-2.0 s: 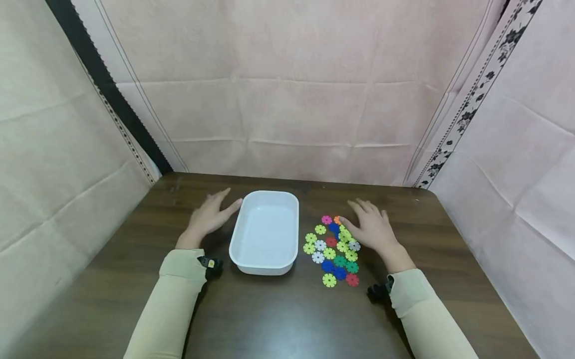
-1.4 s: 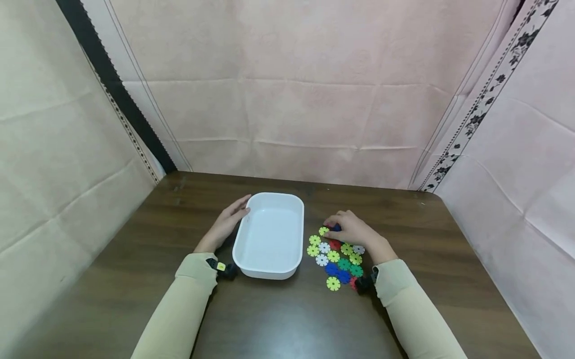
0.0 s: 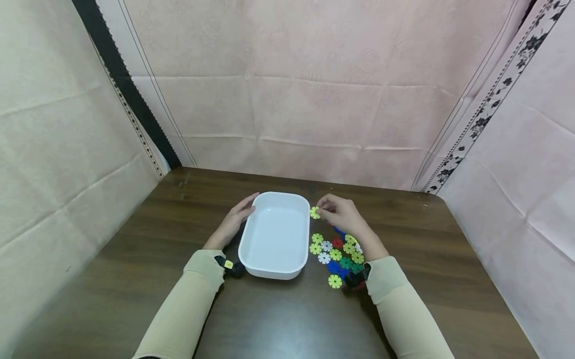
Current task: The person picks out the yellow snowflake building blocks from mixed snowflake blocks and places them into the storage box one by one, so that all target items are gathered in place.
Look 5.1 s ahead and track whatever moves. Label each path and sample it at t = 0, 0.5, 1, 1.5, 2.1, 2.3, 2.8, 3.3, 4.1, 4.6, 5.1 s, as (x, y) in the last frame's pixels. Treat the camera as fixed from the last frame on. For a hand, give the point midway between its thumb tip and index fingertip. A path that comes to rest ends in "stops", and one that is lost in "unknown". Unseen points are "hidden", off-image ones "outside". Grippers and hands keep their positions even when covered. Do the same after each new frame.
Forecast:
yellow snowflake block: (315, 212) (285, 215) (273, 212) (271, 215) stops
right hand: (315, 210) (285, 212) (273, 210) (271, 212) (283, 200) (307, 196) (349, 215) (352, 228) stops

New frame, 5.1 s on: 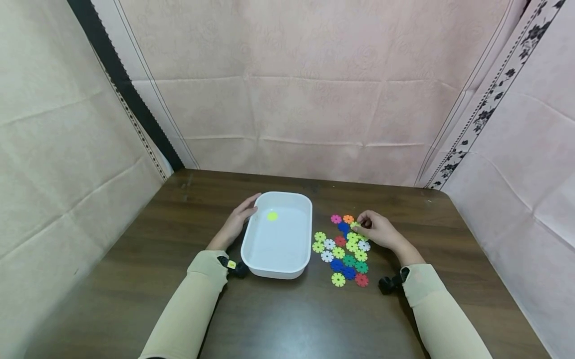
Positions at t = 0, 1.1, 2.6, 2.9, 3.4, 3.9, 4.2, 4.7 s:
yellow snowflake block: (356, 226) (359, 218) (288, 210) (286, 213) stops
right hand: (354, 226) (355, 215) (287, 209) (283, 210) (282, 213) (280, 215) (280, 214) (273, 213)

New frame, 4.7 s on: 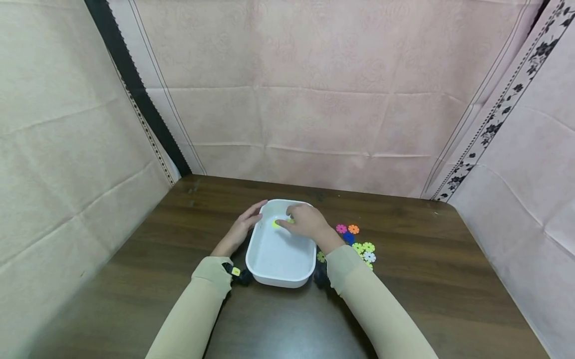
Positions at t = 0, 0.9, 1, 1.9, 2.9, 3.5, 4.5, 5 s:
right hand: (279, 219) (285, 213) (287, 213) (341, 217) (366, 243) stops

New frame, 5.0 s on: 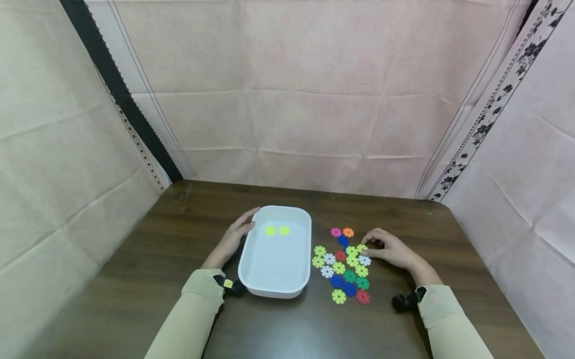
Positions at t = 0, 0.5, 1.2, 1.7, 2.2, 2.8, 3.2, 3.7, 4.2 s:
yellow snowflake block: (362, 247) (365, 243) (362, 225) (324, 221) (300, 226) (298, 233) stops
right hand: (360, 247) (364, 241) (363, 222) (326, 219) (296, 223) (292, 231) (290, 230) (297, 216) (311, 227)

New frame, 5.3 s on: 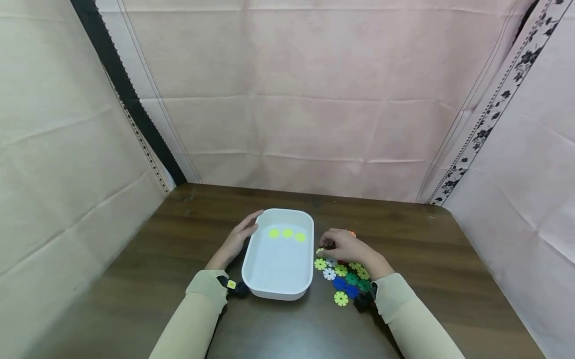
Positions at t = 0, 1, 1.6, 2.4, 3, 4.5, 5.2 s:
yellow snowflake block: (321, 251) (323, 250) (326, 248) (317, 225) (290, 231) (272, 243) (269, 244)
right hand: (318, 252) (318, 250) (321, 246) (315, 225) (288, 230) (270, 241) (270, 233)

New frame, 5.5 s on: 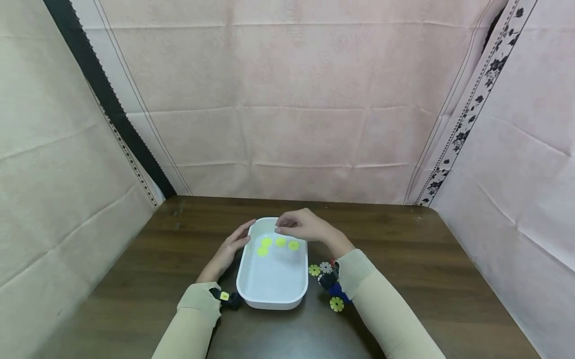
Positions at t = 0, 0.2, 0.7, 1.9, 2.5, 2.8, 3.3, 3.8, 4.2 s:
right hand: (274, 229) (287, 226) (311, 233) (313, 263) (311, 270) (312, 270) (312, 266) stops

